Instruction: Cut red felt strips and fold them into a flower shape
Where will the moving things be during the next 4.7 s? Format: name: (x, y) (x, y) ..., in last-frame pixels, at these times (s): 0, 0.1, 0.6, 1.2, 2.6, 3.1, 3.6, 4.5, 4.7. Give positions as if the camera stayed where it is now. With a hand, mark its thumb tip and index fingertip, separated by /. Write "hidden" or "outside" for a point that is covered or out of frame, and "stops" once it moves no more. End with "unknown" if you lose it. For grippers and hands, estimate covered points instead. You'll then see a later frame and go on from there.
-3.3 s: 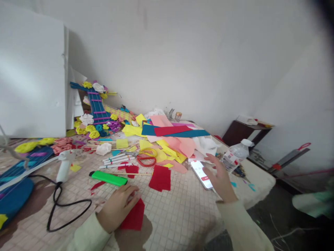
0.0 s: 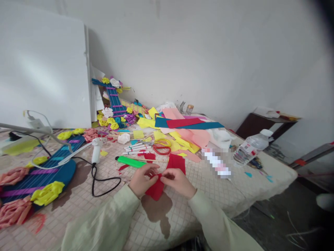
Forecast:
small red felt square: (156, 188) (156, 184) (153, 183) (154, 184) (154, 186) (154, 186) (155, 187) (158, 176) (158, 169)
left hand: (157, 176)/(159, 169) (155, 170)/(158, 167) (156, 171)/(156, 174) (157, 173)/(158, 175) (157, 173)/(157, 178) (158, 173)/(157, 178) (159, 174)/(158, 179) (158, 174)/(158, 175) (158, 172)/(159, 171)
right hand: (161, 179)/(160, 178) (161, 176)/(160, 176) (159, 173)/(158, 174) (160, 171)/(159, 173) (205, 157)/(213, 152) unknown

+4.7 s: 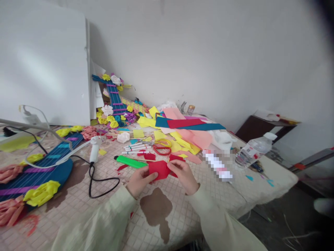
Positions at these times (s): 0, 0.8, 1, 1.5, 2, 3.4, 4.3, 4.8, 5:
small red felt square: (159, 170) (143, 165) (142, 164) (144, 165) (142, 164) (145, 166) (144, 167) (146, 169) (146, 169)
left hand: (159, 174)/(159, 172) (146, 159)/(146, 160) (144, 159)/(145, 160) (145, 161)/(147, 163) (146, 160)/(147, 162) (149, 165)/(149, 168) (148, 164)/(147, 167) (149, 165)/(148, 169) (150, 166)/(149, 169)
right hand: (168, 164)/(167, 166) (147, 154)/(147, 154) (148, 156)/(149, 155) (152, 160)/(148, 160) (151, 162)/(145, 160) (150, 159)/(149, 161) stops

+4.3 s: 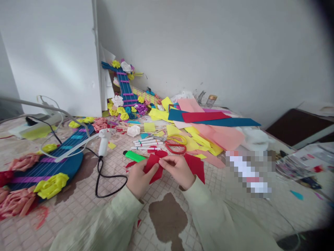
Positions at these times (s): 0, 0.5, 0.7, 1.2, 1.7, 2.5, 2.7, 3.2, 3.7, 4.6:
small red felt square: (154, 168) (156, 170) (156, 171) (157, 172) (159, 175) stops

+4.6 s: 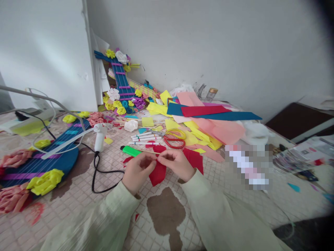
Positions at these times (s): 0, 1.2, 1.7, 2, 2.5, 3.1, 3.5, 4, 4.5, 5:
small red felt square: (157, 172) (160, 168) (157, 168) (157, 167) (157, 172) (157, 172) (157, 168) (160, 176) (163, 185) (163, 185)
left hand: (155, 162)/(156, 160) (156, 158)/(153, 163) (156, 158)/(157, 162) (158, 160)/(159, 163) (158, 163)/(159, 164) (157, 160)/(158, 166) (156, 158)/(158, 165) (159, 164)/(160, 168) (153, 199)/(160, 196) (159, 202)/(161, 197)
right hand: (159, 159)/(157, 161) (163, 154)/(162, 154) (162, 155)/(160, 156) (161, 157)/(159, 157) (159, 157)/(158, 158) (160, 159)/(158, 159) (165, 154)/(161, 153) (172, 175)/(168, 176) (174, 188)/(170, 188) (173, 189)/(170, 190)

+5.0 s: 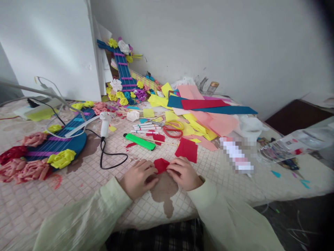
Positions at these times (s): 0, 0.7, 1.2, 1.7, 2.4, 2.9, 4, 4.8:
left hand: (157, 178)/(159, 175) (159, 171)/(157, 174) (158, 171)/(158, 174) (156, 170)/(156, 174) (155, 170)/(155, 173) (153, 170)/(154, 169) (152, 171)/(152, 169) (149, 165)/(150, 157)
right hand: (169, 170)/(167, 171) (166, 167)/(168, 170) (167, 166)/(168, 169) (166, 166)/(169, 170) (166, 166)/(169, 170) (167, 170)/(162, 170) (163, 159)/(157, 155) (158, 162)/(158, 160)

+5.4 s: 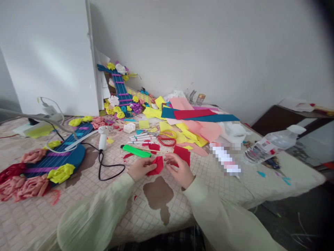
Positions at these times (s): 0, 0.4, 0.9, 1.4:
small red felt square: (156, 166) (157, 171) (157, 176) (158, 175)
left hand: (158, 165)/(158, 165) (154, 167)/(155, 161) (151, 185)/(154, 181) (153, 183)/(153, 181)
right hand: (168, 165)/(165, 158) (165, 168)/(163, 170) (166, 177)/(163, 178) (165, 177)/(164, 179)

